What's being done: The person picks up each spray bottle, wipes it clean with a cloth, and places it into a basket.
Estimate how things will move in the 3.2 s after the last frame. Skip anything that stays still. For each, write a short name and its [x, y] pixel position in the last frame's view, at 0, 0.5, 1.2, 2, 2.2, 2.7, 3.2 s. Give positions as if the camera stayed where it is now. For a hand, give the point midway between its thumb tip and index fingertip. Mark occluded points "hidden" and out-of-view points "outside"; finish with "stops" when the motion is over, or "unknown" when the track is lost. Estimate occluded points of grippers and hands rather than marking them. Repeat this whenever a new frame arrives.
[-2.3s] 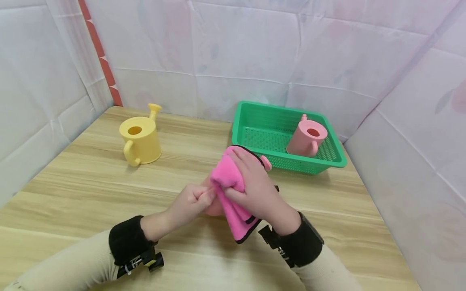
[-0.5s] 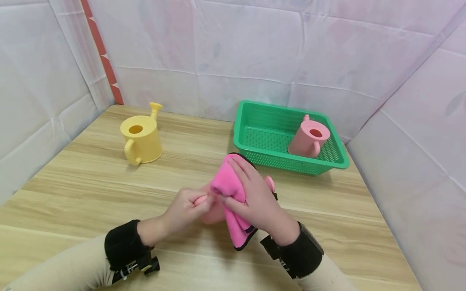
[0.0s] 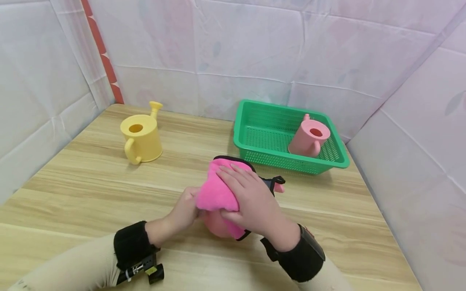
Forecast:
pink watering can: [217, 220] [221, 232] [209, 203] [208, 198] [214, 199] [209, 189] [215, 188]
pink cloth with black trim: [224, 194] [223, 200] [231, 196] [229, 199] [246, 188] [236, 202] [248, 198]
left hand: [215, 203] [215, 199] [193, 190] [188, 192] [186, 192] [182, 185] [186, 186]
right hand: [224, 192] [218, 204] [230, 192] [232, 199] [252, 183] [243, 198] [253, 179]

